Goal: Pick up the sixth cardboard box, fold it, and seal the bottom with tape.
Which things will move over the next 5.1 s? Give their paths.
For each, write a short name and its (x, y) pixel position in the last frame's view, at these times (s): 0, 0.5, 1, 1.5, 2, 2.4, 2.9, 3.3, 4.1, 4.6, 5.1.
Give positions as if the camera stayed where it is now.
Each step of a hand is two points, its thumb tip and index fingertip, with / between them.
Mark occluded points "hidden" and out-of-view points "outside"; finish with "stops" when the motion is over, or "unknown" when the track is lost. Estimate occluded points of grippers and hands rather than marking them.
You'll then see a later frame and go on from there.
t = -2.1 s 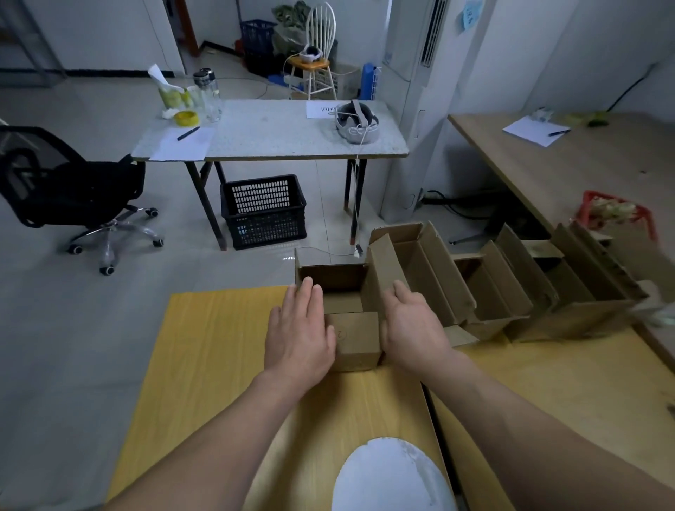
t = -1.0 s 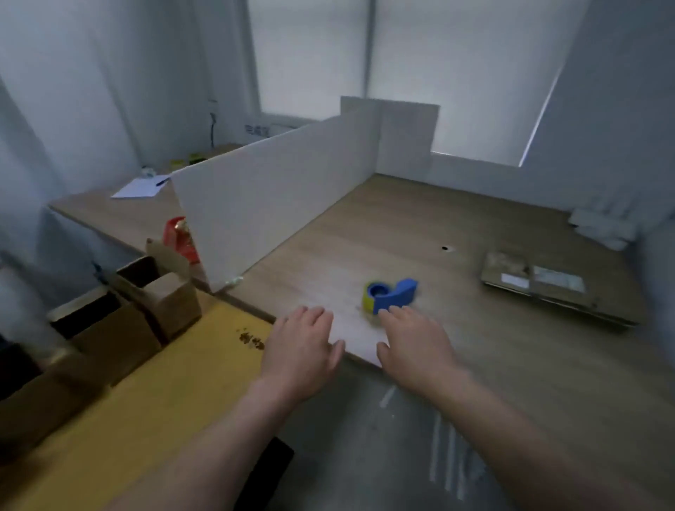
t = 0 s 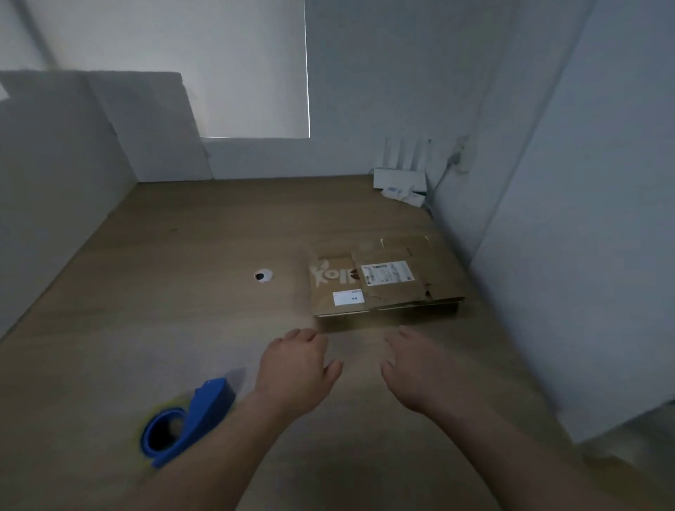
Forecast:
small cardboard box with shipping label: (391, 278) (391, 278) (394, 276) (402, 294) (363, 383) (369, 392) (365, 381) (365, 381) (363, 384) (341, 379) (330, 383)
left hand: (342, 356)/(323, 350) (393, 304)/(377, 285) (396, 304)/(378, 275) (361, 284)/(357, 285) (321, 358)/(302, 353) (343, 372)/(339, 368) (338, 373)/(303, 326) (338, 376)/(330, 355) (320, 364)/(317, 353) (308, 353)/(306, 343) (298, 362)/(297, 352)
right hand: (384, 357)/(384, 336) (433, 304)/(432, 278) (432, 301)/(440, 275) (440, 273)/(433, 268) (419, 361)/(413, 360) (393, 374)/(405, 374) (393, 383)/(412, 383) (393, 370)/(391, 335) (387, 348)/(381, 345) (361, 342)/(367, 335) (352, 347)/(354, 337)

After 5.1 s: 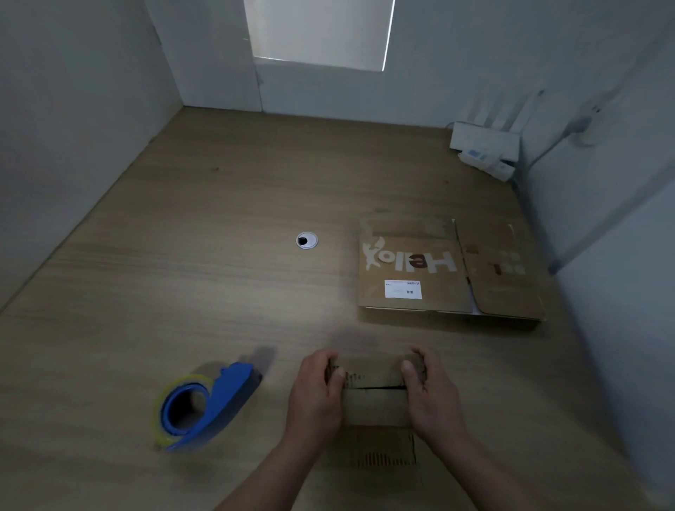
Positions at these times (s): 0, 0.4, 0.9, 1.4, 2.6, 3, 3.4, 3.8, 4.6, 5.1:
small cardboard box with shipping label: (376, 404) (385, 408) (356, 424) (376, 429) (440, 468) (458, 460) stops
blue tape dispenser with tape roll: (209, 406) (209, 406) (210, 398) (276, 349) (347, 379) (363, 367) (337, 370) (344, 370) (347, 376) (344, 379)
left hand: (340, 367)/(340, 354) (343, 365)/(343, 351) (228, 419)/(200, 398) (274, 384)/(258, 376) (344, 404)/(344, 376) (349, 383)/(345, 371) (322, 390)/(316, 379) (345, 377)/(337, 366) (352, 383)/(344, 368) (343, 392)/(336, 378)
right hand: (406, 361)/(409, 346) (405, 361)/(407, 353) (407, 363)/(407, 354) (409, 363)/(410, 349) (408, 366)/(407, 377) (429, 363)/(423, 370) (441, 357)/(433, 363) (455, 369)/(445, 381) (453, 393)/(436, 393) (443, 417)/(430, 418)

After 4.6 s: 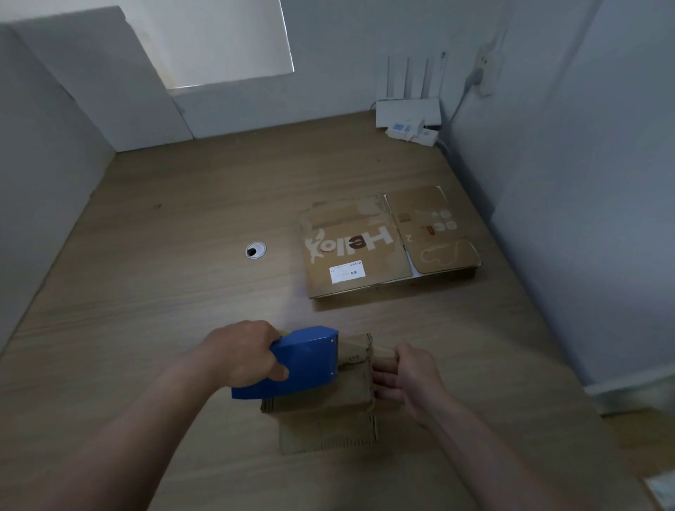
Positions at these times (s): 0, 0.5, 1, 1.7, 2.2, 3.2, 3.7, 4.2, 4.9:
small cardboard box with shipping label: (325, 393) (325, 393) (325, 393) (325, 393) (305, 414) (309, 401) (303, 402) (310, 399) (333, 397)
blue tape dispenser with tape roll: (288, 362) (285, 366) (285, 367) (286, 368) (282, 372) (207, 390) (188, 385) (195, 383) (215, 387)
left hand: (289, 367)/(279, 356) (281, 377)/(272, 367) (283, 376)/(271, 366) (284, 376)/(275, 365) (278, 377)/(270, 366) (203, 396)/(189, 392) (183, 389)/(171, 387) (188, 388)/(180, 384) (213, 388)/(207, 384)
right hand: (394, 351)/(383, 356) (391, 375)/(379, 379) (393, 374)/(384, 383) (380, 369)/(404, 335) (345, 416)/(352, 328) (348, 419)/(345, 385) (346, 421)/(348, 385) (349, 422)/(350, 384) (371, 414)/(363, 377)

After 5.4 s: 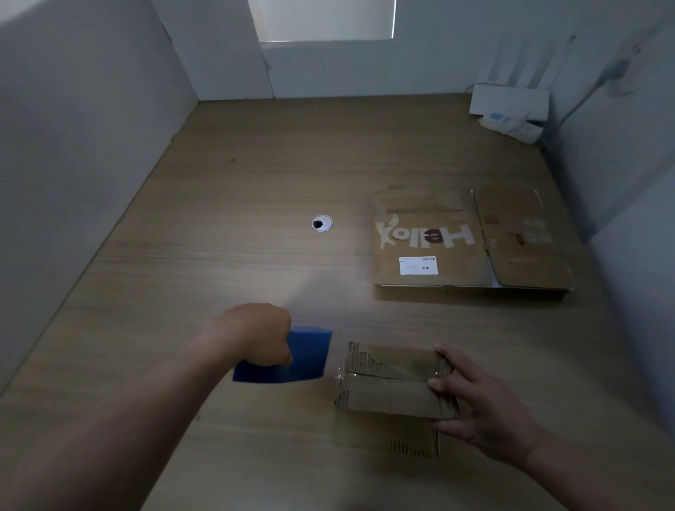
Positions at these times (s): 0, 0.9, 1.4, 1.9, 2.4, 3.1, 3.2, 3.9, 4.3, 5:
small cardboard box with shipping label: (392, 396) (389, 395) (396, 399) (390, 410) (389, 421) stops
blue tape dispenser with tape roll: (284, 355) (245, 390) (223, 391) (242, 354) (279, 349) (324, 375) (326, 383) (270, 345) (262, 342) (283, 383)
left hand: (294, 359)/(275, 345) (244, 388)/(230, 384) (223, 388)/(208, 386) (232, 361)/(219, 360) (258, 358)/(254, 352) (306, 391)/(303, 374) (305, 402)/(300, 386) (247, 387)/(261, 356) (230, 374)/(241, 349) (275, 384)/(280, 378)
right hand: (434, 427)/(431, 387) (370, 412)/(374, 383) (341, 413)/(333, 367) (340, 343)/(359, 294) (357, 351)/(338, 311) (393, 386)/(377, 345) (393, 388)/(373, 344) (333, 358)/(338, 283) (326, 344)/(321, 346) (397, 340)/(391, 341)

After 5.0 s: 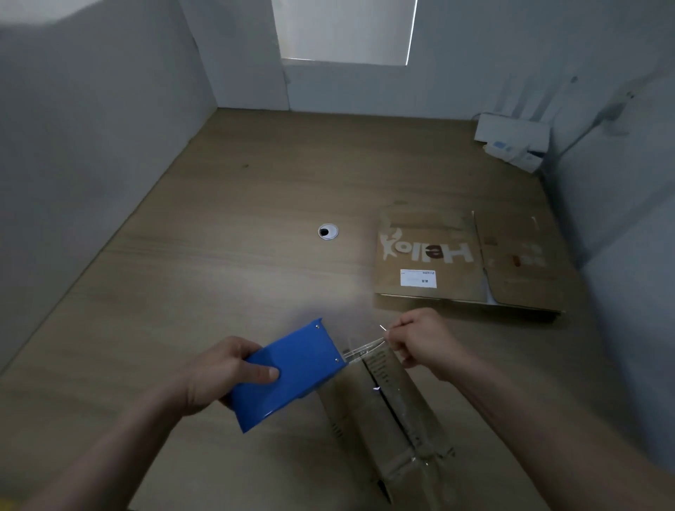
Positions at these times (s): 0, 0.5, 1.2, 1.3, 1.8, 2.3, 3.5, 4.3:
small cardboard box with shipping label: (384, 419) (384, 419) (381, 436) (380, 436) (383, 433) (366, 424) (378, 401) (383, 384)
blue tape dispenser with tape roll: (286, 375) (300, 387) (262, 406) (255, 407) (281, 397) (254, 382) (249, 356) (263, 340)
left hand: (280, 374)/(282, 371) (293, 390)/(293, 383) (254, 407)/(251, 408) (245, 410)/(243, 411) (286, 390)/(269, 381) (255, 378)/(240, 376) (247, 354)/(232, 358) (259, 338)/(244, 346)
right hand: (395, 344)/(390, 345) (398, 345)/(409, 319) (353, 409)/(371, 343) (352, 410)/(370, 343) (352, 408)/(372, 343) (342, 385)/(387, 329) (382, 335)/(404, 330) (414, 328)/(432, 299)

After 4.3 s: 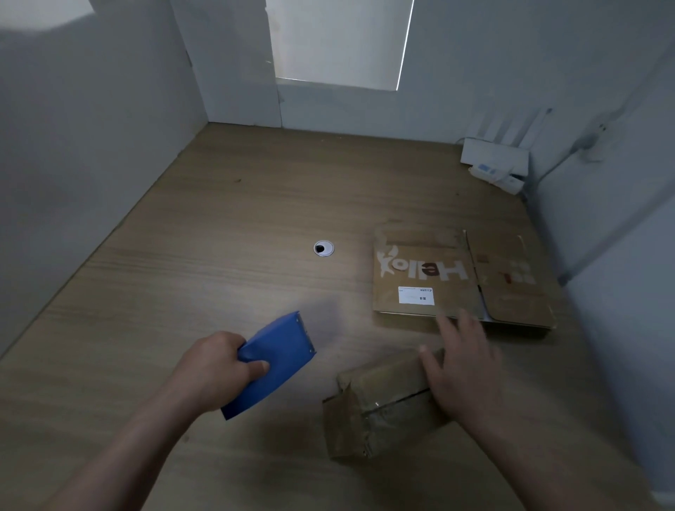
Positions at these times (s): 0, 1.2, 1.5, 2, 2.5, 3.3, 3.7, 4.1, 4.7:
small cardboard box with shipping label: (388, 406) (408, 389) (409, 391) (405, 414) (428, 416) (428, 416) (428, 416) (426, 414) (421, 419)
blue tape dispenser with tape roll: (269, 362) (265, 362) (264, 362) (288, 358) (335, 355) (312, 370) (312, 378) (315, 390) (313, 394)
left hand: (265, 361)/(249, 370) (263, 358)/(250, 367) (262, 358)/(248, 368) (280, 360)/(262, 361) (319, 360)/(303, 353) (309, 368)/(297, 371) (311, 376)/(304, 377) (315, 387)/(303, 391) (308, 394)/(300, 397)
right hand: (420, 348)/(436, 317) (368, 403)/(370, 383) (370, 411)/(386, 395) (370, 357)/(372, 333) (386, 346)/(379, 328) (432, 338)/(434, 344) (428, 340)/(426, 347) (426, 345)/(430, 309) (402, 375)/(397, 365)

